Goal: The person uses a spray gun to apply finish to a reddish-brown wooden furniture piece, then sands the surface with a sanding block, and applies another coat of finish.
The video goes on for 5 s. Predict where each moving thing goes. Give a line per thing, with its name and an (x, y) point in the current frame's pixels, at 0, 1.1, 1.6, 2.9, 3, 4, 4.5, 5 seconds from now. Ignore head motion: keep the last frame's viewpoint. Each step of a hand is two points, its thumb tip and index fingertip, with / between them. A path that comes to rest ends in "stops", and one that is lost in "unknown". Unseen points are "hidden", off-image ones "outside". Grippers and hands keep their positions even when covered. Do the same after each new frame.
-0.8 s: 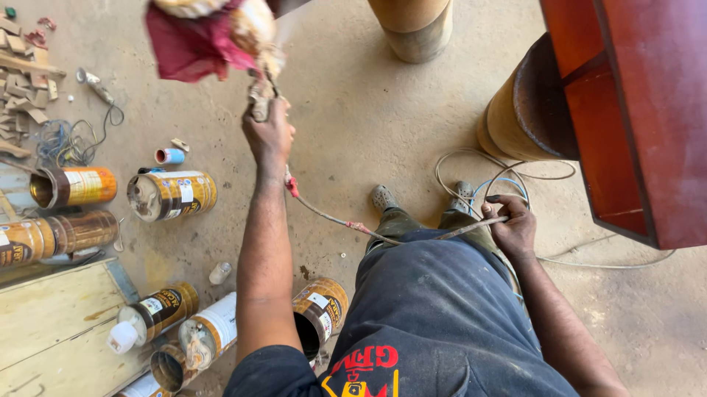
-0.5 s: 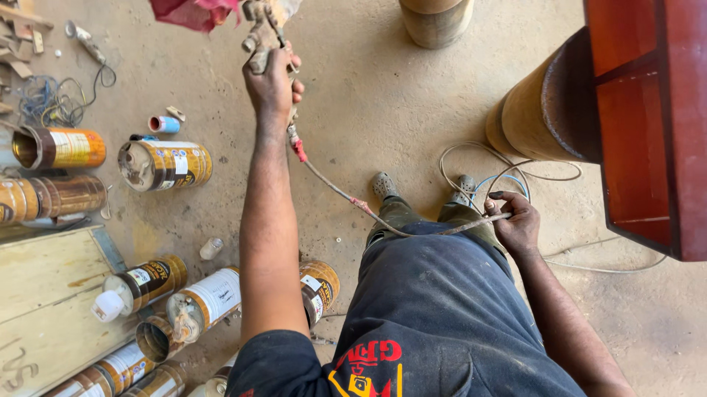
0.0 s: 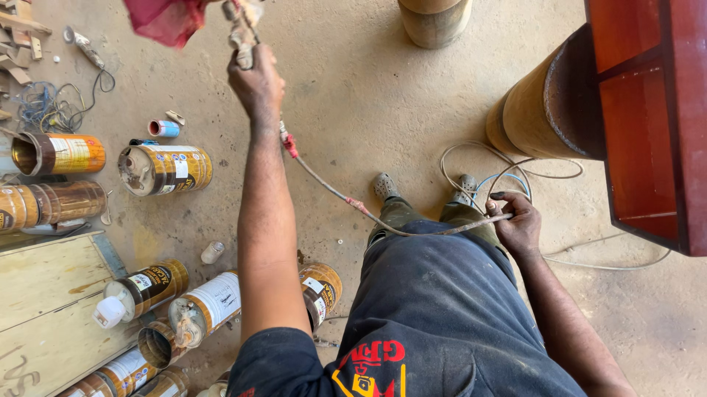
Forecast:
spray gun with paint cup and red rag: (237, 24) (223, 47) (261, 60) (313, 37) (323, 33) (239, 53) (259, 75) (274, 78)
grey air hose with red tape: (358, 206) (360, 220) (366, 225) (356, 217) (357, 219) (327, 195) (340, 201) (348, 200)
left hand: (259, 47)/(265, 51) (257, 86)/(260, 90) (284, 103)/(290, 103) (323, 61)/(301, 61) (330, 64)/(310, 64) (251, 82)/(262, 77) (270, 95)/(281, 89) (281, 92)/(292, 84)
right hand: (488, 203)/(495, 199) (494, 201)/(500, 198) (490, 195)/(496, 192) (494, 191)/(498, 188) (495, 190)/(500, 187) (478, 180)/(483, 178) (487, 206)/(492, 205) (488, 206)/(493, 206)

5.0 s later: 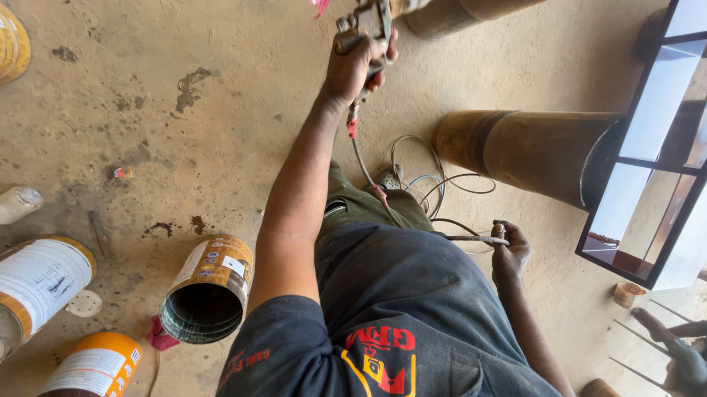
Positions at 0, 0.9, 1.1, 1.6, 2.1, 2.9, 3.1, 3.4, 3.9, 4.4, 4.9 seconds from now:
spray gun with paint cup and red rag: (373, 17) outside outside outside outside outside outside outside (643, 2) outside (675, 11)
grey air hose with red tape: (379, 194) (364, 174) (358, 176) (377, 182) (385, 193) (411, 190) (429, 190) (442, 187) (451, 174) (462, 174) (459, 177)
left hand: (379, 42)/(392, 39) outside outside outside (419, 22)/(415, 35) (510, 43)/(500, 36) (551, 24)/(546, 2) (572, 47)/(559, 50) (628, 23)/(612, 25) (650, 24)/(635, 29) (641, 37)/(631, 36)
right hand: (497, 226)/(495, 225) (479, 211)/(477, 209) (477, 211)/(476, 209) (479, 211)/(477, 210) (481, 198)/(479, 197) (484, 209)/(482, 208) (487, 216)/(486, 215) (485, 223)/(484, 221) stops

